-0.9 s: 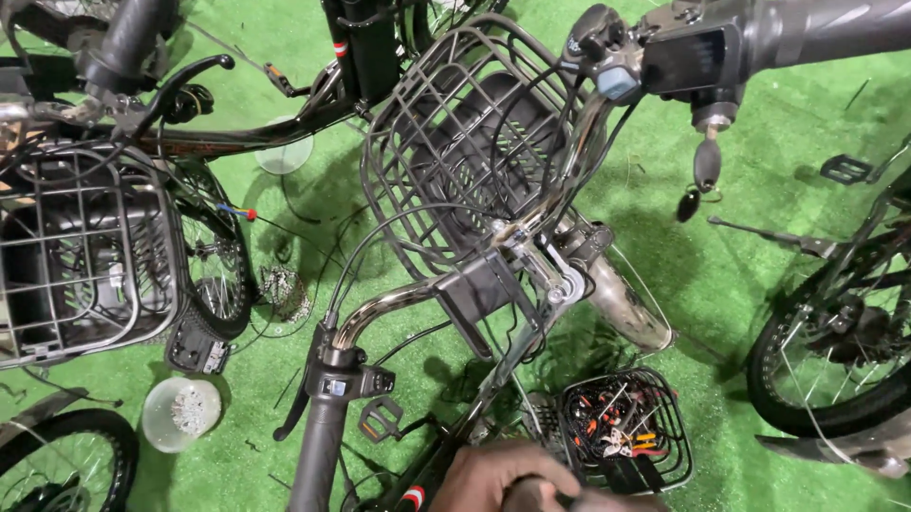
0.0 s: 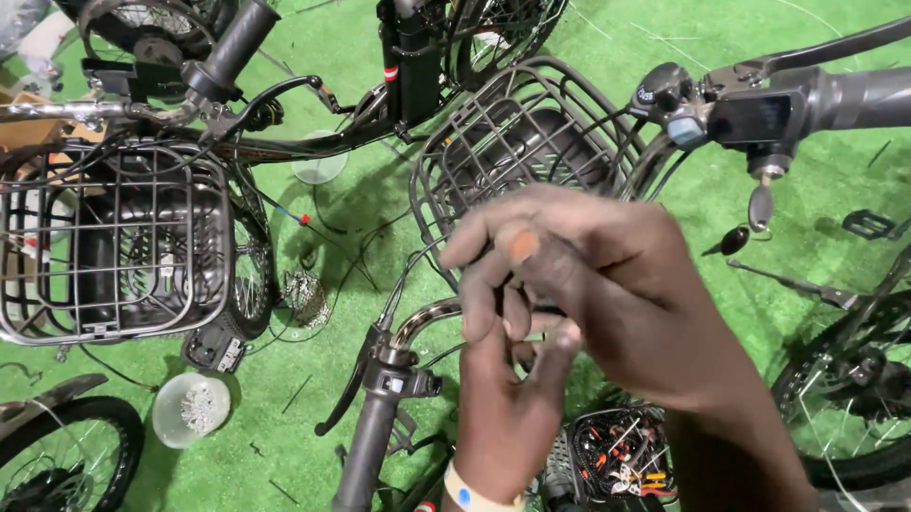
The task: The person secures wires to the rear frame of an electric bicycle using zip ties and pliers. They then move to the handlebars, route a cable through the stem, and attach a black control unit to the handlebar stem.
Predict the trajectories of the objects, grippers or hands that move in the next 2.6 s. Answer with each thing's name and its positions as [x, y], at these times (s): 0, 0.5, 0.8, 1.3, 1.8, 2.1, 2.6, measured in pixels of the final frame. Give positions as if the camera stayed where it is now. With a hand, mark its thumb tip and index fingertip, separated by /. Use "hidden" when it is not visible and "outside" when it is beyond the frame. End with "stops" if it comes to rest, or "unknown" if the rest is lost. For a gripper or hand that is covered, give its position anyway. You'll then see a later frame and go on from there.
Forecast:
thin black cable: hidden [747, 302] [652, 215] [549, 245] [490, 263] [464, 271] [466, 272]
left hand: [574, 340]/[526, 253] [709, 388]/[741, 409] [394, 191]/[398, 178] [494, 269]/[487, 232] [480, 282]/[490, 277] [482, 283]/[490, 275] [480, 286]/[498, 285]
right hand: [509, 251]/[459, 269] outside/[904, 133] [817, 221]/[807, 169] [501, 252]/[484, 255] [568, 363]/[564, 348] [521, 319]/[524, 305] [502, 330]/[511, 314]

